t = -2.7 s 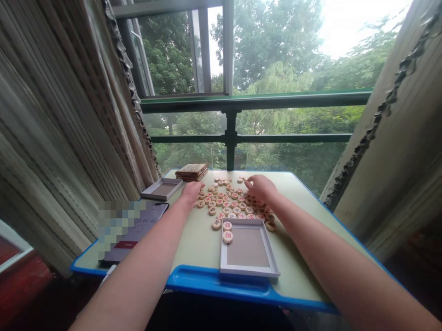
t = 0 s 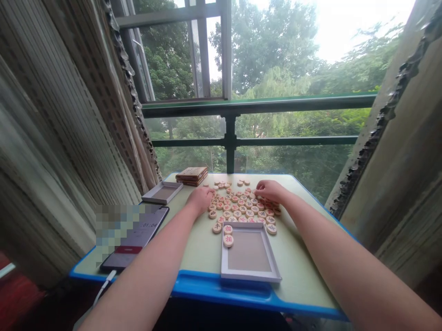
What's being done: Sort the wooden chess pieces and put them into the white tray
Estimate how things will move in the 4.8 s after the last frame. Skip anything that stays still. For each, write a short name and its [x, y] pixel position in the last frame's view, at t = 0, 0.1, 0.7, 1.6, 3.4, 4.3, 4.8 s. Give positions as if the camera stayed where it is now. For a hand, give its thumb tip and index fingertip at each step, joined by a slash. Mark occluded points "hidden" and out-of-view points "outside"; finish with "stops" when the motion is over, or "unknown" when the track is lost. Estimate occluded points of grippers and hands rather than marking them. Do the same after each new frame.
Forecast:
left hand: [209, 192]/[214, 191] [210, 191]/[214, 192] [221, 189]/[220, 195] [221, 187]/[218, 193] [209, 179]/[211, 178] [211, 182]/[208, 188] [213, 183]/[210, 190]
right hand: [255, 192]/[257, 191] [255, 191]/[255, 190] [259, 189]/[255, 187] [252, 194]/[250, 190] [243, 192]/[241, 193] [241, 186]/[240, 182] [241, 183]/[242, 187]

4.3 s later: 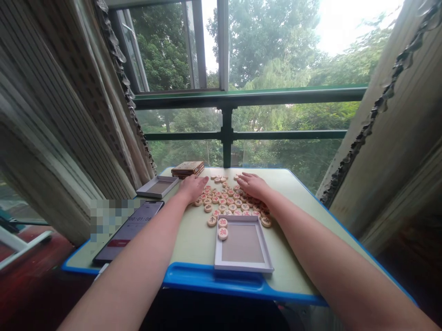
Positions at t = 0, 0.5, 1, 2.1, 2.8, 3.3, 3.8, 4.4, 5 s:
left hand: [207, 176]/[204, 182] [208, 177]/[206, 184] [206, 175]/[207, 183] [213, 185]/[214, 177] [226, 193]/[230, 191] [229, 193]/[231, 196] [225, 188]/[218, 200] [217, 185]/[213, 196] [215, 183]/[212, 194]
right hand: [237, 179]/[237, 176] [237, 177]/[238, 181] [245, 175]/[248, 182] [239, 174]/[238, 177] [238, 195]/[233, 193] [241, 192]/[237, 192] unknown

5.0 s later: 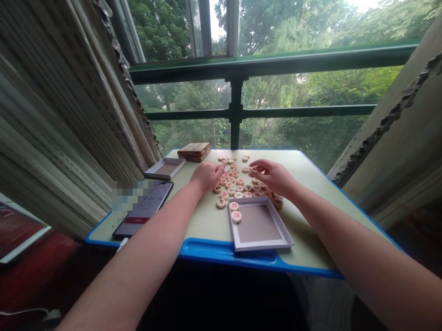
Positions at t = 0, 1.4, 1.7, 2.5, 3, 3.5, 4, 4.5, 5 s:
left hand: [225, 163]/[222, 175] [225, 178]/[229, 175] [223, 174]/[225, 176] [225, 175]/[226, 177] [230, 177]/[228, 176] [232, 180]/[233, 175] [219, 173]/[225, 172] [222, 173]/[225, 171] [222, 175]/[227, 175]
right hand: [250, 172]/[246, 168] [235, 204]/[234, 200] [244, 197]/[239, 195] [235, 205]/[232, 203] [252, 200]/[249, 202] [254, 192]/[253, 192] [251, 190]/[248, 191] [251, 189]/[249, 189] [252, 201]/[252, 201]

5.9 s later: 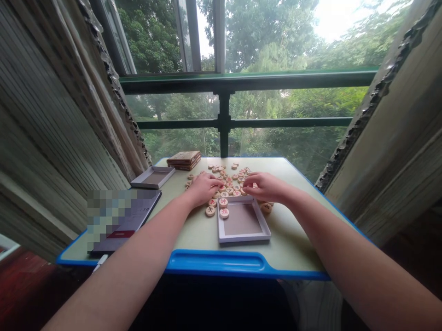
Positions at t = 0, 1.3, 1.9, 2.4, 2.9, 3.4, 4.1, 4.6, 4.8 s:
round wooden chess piece with red character: hidden hidden hidden hidden hidden hidden [218, 186] [229, 183] [230, 184]
left hand: [218, 185]/[223, 184] [219, 178]/[217, 169] [221, 178]/[217, 174] [221, 178]/[217, 174] [222, 187]/[221, 185] [219, 182]/[219, 186] [222, 185]/[219, 183] [231, 182]/[228, 180] [232, 183]/[230, 183]
right hand: [242, 189]/[242, 192] [236, 197]/[236, 198] [233, 199]/[233, 201] [243, 187]/[240, 189] [242, 190]/[238, 191] [240, 193]/[236, 195] [241, 192]/[238, 191] [231, 189]/[230, 181] [231, 189]/[231, 185]

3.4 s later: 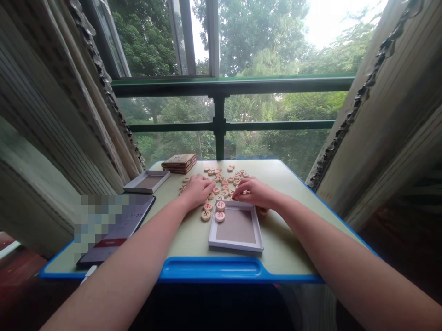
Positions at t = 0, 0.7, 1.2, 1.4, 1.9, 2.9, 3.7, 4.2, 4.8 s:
round wooden chess piece with red character: hidden [213, 190] [224, 186] [226, 187] [222, 214] stops
left hand: [215, 185]/[215, 189] [218, 188]/[215, 186] [226, 185]/[224, 184] [227, 187]/[225, 186] [221, 197]/[221, 200] [207, 178]/[210, 177] [195, 181]/[201, 174] [199, 173]/[206, 175] [203, 185]/[208, 183]
right hand: [236, 197]/[232, 198] [237, 195]/[234, 194] [226, 192]/[226, 185] [226, 192]/[227, 189] [226, 218]/[227, 212] [229, 199]/[229, 199] [244, 179]/[244, 177] [239, 182]/[242, 178] [239, 196]/[233, 195]

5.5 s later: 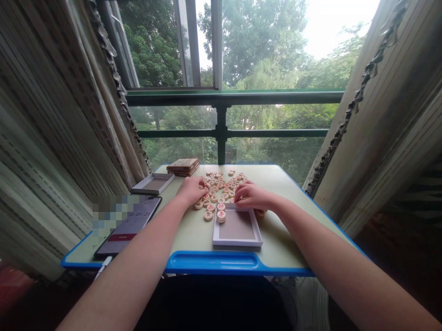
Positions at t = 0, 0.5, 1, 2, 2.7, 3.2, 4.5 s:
left hand: [208, 190]/[205, 189] [214, 186]/[214, 185] [210, 185]/[210, 185] [220, 189]/[219, 191] [223, 188]/[224, 191] [210, 183]/[212, 180] [209, 175]/[216, 175]
right hand: [237, 204]/[235, 205] [224, 213]/[221, 207] [220, 223]/[219, 220] [259, 186]/[256, 184] [260, 198]/[258, 198] [257, 205]/[257, 203] [238, 178]/[237, 177]

